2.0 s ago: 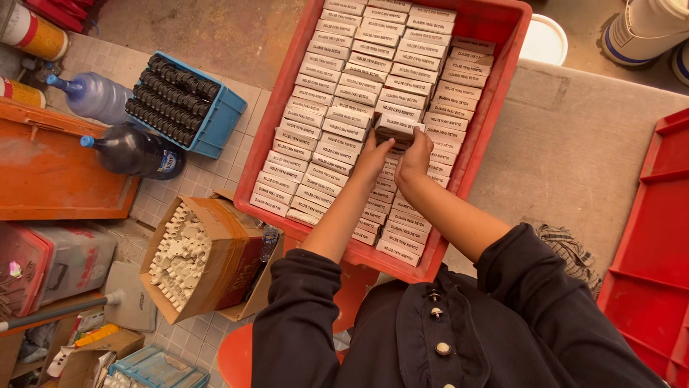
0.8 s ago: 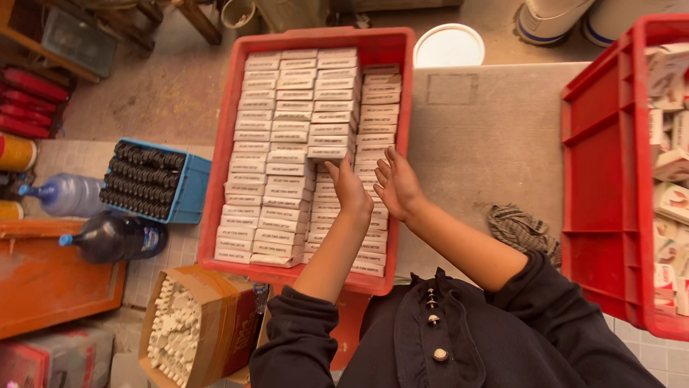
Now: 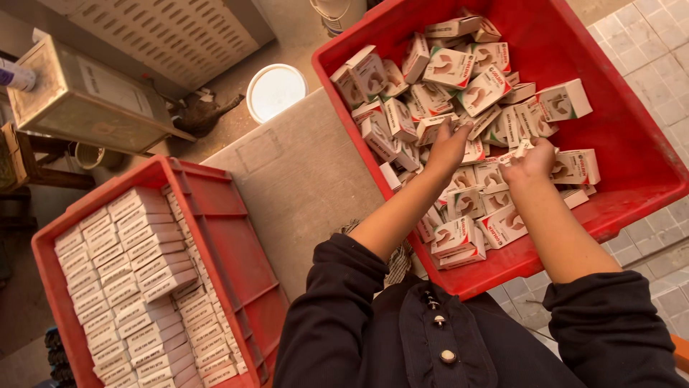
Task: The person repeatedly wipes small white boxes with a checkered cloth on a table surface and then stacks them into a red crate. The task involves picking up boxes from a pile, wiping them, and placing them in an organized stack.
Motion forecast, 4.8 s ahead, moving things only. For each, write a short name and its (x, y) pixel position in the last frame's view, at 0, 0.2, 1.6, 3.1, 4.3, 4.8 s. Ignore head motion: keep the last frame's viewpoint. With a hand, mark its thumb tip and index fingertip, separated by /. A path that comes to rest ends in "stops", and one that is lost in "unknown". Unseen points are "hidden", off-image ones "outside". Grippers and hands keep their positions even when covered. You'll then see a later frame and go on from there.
checkered cloth: (396, 262) hidden (384, 239) (383, 241) (385, 251) (366, 249)
small white box: (517, 155) (530, 165) (319, 259) (328, 255) (316, 258) (315, 254)
left hand: (473, 124)/(448, 119) (502, 127)/(499, 133) (331, 282)/(301, 250) (335, 277)/(312, 245) (330, 278)/(302, 239) (331, 277)/(308, 236)
right hand: (531, 134)/(533, 148) (560, 149)/(570, 143) (341, 240)/(338, 212) (342, 257)/(327, 253) (354, 238)/(344, 225) (335, 270)/(315, 272)

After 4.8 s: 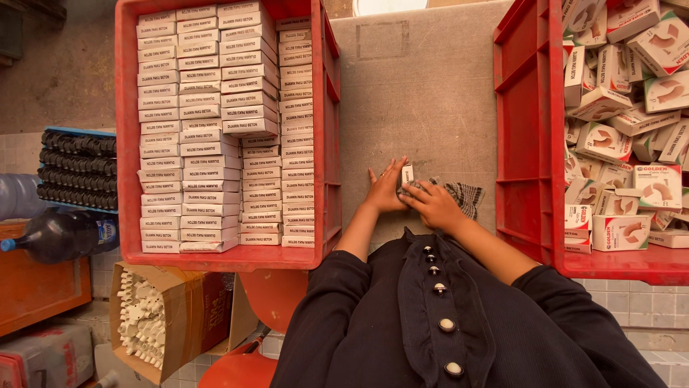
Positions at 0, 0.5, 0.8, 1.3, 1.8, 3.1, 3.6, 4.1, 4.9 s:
checkered cloth: (452, 198) (453, 197) (456, 191) (458, 195) (459, 200) (458, 187) stops
right hand: (421, 202)/(400, 195) (423, 202)/(401, 194) (424, 190)/(403, 178) (428, 191)/(417, 175) (407, 204)/(398, 187) (406, 183)/(398, 165) (405, 180)/(399, 161) (403, 177)/(399, 157) (402, 195)/(390, 177)

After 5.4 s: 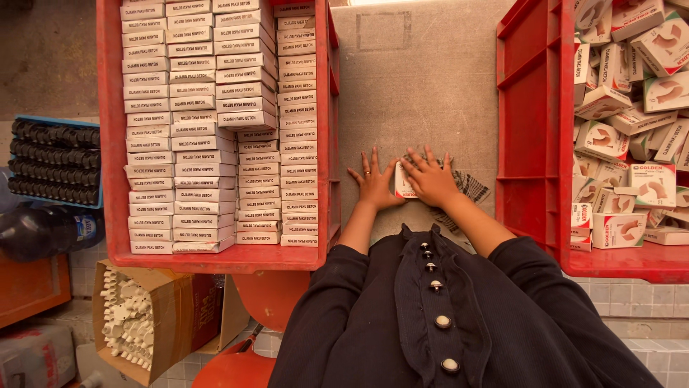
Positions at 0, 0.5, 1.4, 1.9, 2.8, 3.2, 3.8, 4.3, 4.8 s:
checkered cloth: (463, 191) (461, 190) (463, 175) (463, 184) (460, 183) (467, 198) (464, 191) stops
small white box: (407, 180) (407, 176) (411, 176) (400, 177) (396, 177) (389, 167) (289, 139) (255, 126) (248, 128)
left hand: (405, 203)/(398, 159) (408, 203)/(407, 148) (414, 199)/(406, 152) (398, 205)/(388, 157) (399, 200)/(388, 158) (404, 191)/(368, 159) (309, 175)/(254, 148) (239, 130)/(235, 135) (245, 134)/(246, 137)
right hand: (407, 178)/(399, 160) (420, 187)/(405, 177) (425, 163)/(410, 153) (424, 176)/(412, 161) (402, 180)/(397, 159) (424, 183)/(430, 167) (320, 162)/(317, 128) (247, 123)/(280, 118) (231, 114)/(267, 115)

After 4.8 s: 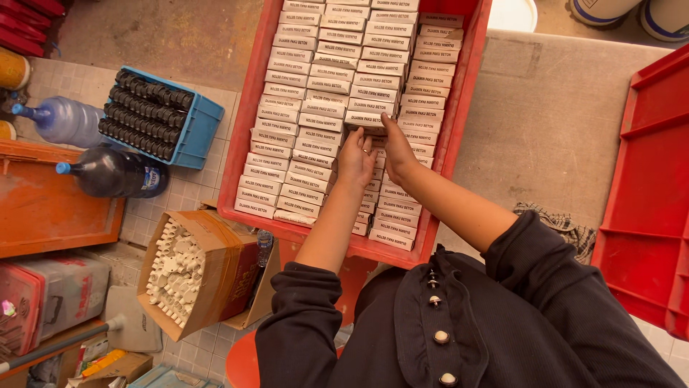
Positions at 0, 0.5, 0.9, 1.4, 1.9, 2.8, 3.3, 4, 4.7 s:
checkered cloth: (560, 230) (560, 230) (560, 230) (560, 230) (560, 230) (560, 230) (574, 232) (563, 222) (555, 227)
small white box: outside outside outside outside outside (559, 161) (492, 199) stops
left hand: (362, 127)/(354, 130) (370, 134)/(357, 137) (651, 134)/(626, 101) outside outside (595, 191)/(567, 141) (495, 224)/(492, 176) (496, 225)/(500, 179) (496, 228)/(498, 173)
right hand: (380, 104)/(396, 113) (424, 117)/(412, 129) outside outside outside (605, 192)/(602, 170) (531, 224)/(534, 201) (503, 216)/(495, 196) (502, 215)/(501, 192)

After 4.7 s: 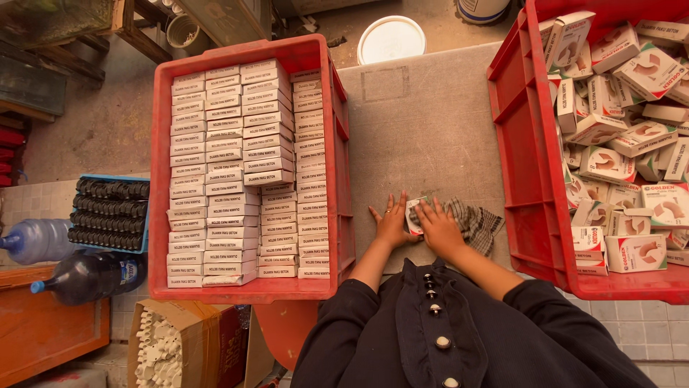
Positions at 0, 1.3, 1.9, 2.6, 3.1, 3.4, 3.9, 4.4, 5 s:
small white box: (416, 216) (415, 218) (415, 216) (415, 212) (420, 214) (415, 210) (419, 204) (435, 200) (422, 202)
left hand: (418, 240)/(404, 191) (417, 240)/(405, 191) (419, 241)/(404, 190) (415, 237)/(404, 191) (420, 238)/(408, 197) (419, 236)/(409, 193) (416, 241)/(407, 188) (428, 226)/(422, 185) (433, 229)/(416, 177)
right hand: (423, 226)/(414, 206) (421, 218)/(406, 208) (424, 225)/(410, 213) (420, 231)/(403, 223) (427, 221)/(413, 208) (429, 215)/(420, 196) (420, 226)/(404, 217) (438, 216)/(427, 201) (431, 207)/(433, 197)

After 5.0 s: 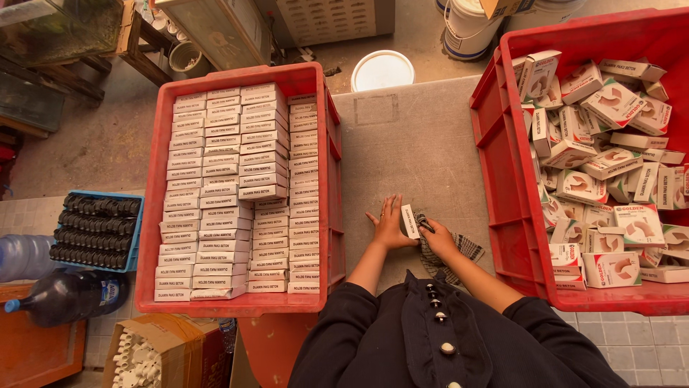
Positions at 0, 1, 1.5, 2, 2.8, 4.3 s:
checkered cloth: (450, 252) (453, 235) (456, 239) (452, 232) (466, 233) (451, 235)
left hand: (420, 246)/(403, 196) (418, 247)/(413, 201) (416, 241)/(413, 200) (414, 245)/(410, 198) (409, 256)/(405, 206) (399, 253)/(390, 208)
right hand: (419, 226)/(420, 217) (419, 229)/(403, 219) (428, 238)/(412, 228) (426, 241)/(408, 226) (445, 234)/(435, 222) (403, 250)/(389, 231)

